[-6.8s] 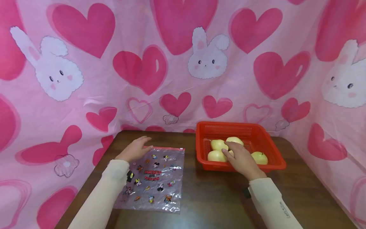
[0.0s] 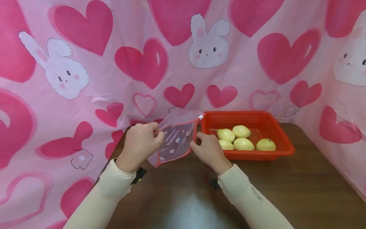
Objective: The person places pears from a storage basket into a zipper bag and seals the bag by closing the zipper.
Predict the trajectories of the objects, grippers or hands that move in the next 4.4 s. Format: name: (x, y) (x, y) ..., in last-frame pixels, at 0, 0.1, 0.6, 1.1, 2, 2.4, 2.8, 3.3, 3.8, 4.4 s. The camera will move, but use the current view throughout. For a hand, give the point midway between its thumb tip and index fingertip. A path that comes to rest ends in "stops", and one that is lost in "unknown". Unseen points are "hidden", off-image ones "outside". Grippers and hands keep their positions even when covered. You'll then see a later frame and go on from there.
clear zipper bag with cartoon print: (175, 137) (173, 144) (179, 141) (170, 151) (174, 160) (174, 160) (174, 158) (174, 155) stops
left hand: (151, 136) (154, 138) (147, 130) (152, 142) (167, 154) (158, 149) (161, 147) (159, 140) (159, 142) (162, 143)
right hand: (194, 145) (195, 149) (212, 146) (201, 148) (202, 151) (201, 151) (201, 148) (199, 145) stops

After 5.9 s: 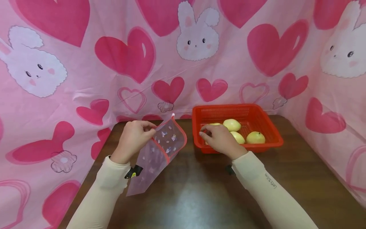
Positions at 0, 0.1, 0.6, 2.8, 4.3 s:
yellow pear: (238, 138) (238, 138) (238, 138) (232, 139) (206, 115)
right hand: (200, 134) (205, 131) (223, 117) (233, 142) (205, 117)

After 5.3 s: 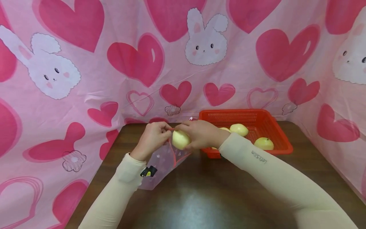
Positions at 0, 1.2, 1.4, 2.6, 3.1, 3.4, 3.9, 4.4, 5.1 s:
clear zipper bag with cartoon print: (167, 158) (176, 146) (179, 145) stops
yellow pear: (181, 139) (172, 154) stops
left hand: (171, 133) (169, 123) (169, 124) (173, 125) (174, 126) stops
right hand: (179, 142) (184, 147) (197, 132) (248, 138) unknown

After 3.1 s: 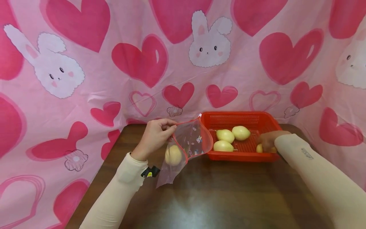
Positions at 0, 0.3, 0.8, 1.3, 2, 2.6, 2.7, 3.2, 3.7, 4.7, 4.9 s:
clear zipper bag with cartoon print: (182, 147) (183, 147) (184, 148) (183, 148) (183, 148) (184, 148) (184, 148) (184, 149) (184, 150) (181, 158) (180, 156)
yellow pear: (264, 148) (263, 148) (267, 148) (266, 146) (263, 142) (252, 135) (249, 135) (231, 129) (213, 130) (184, 171) (183, 169)

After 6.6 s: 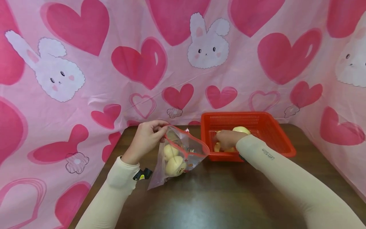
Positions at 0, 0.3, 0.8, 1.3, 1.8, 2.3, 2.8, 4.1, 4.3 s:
yellow pear: (221, 148) (221, 148) (222, 148) (226, 147) (231, 141) (228, 135) (216, 136) (201, 133) (197, 135)
right hand: (218, 149) (218, 150) (218, 149) (222, 148) (228, 142) (224, 138) (212, 139) (197, 135) (193, 138)

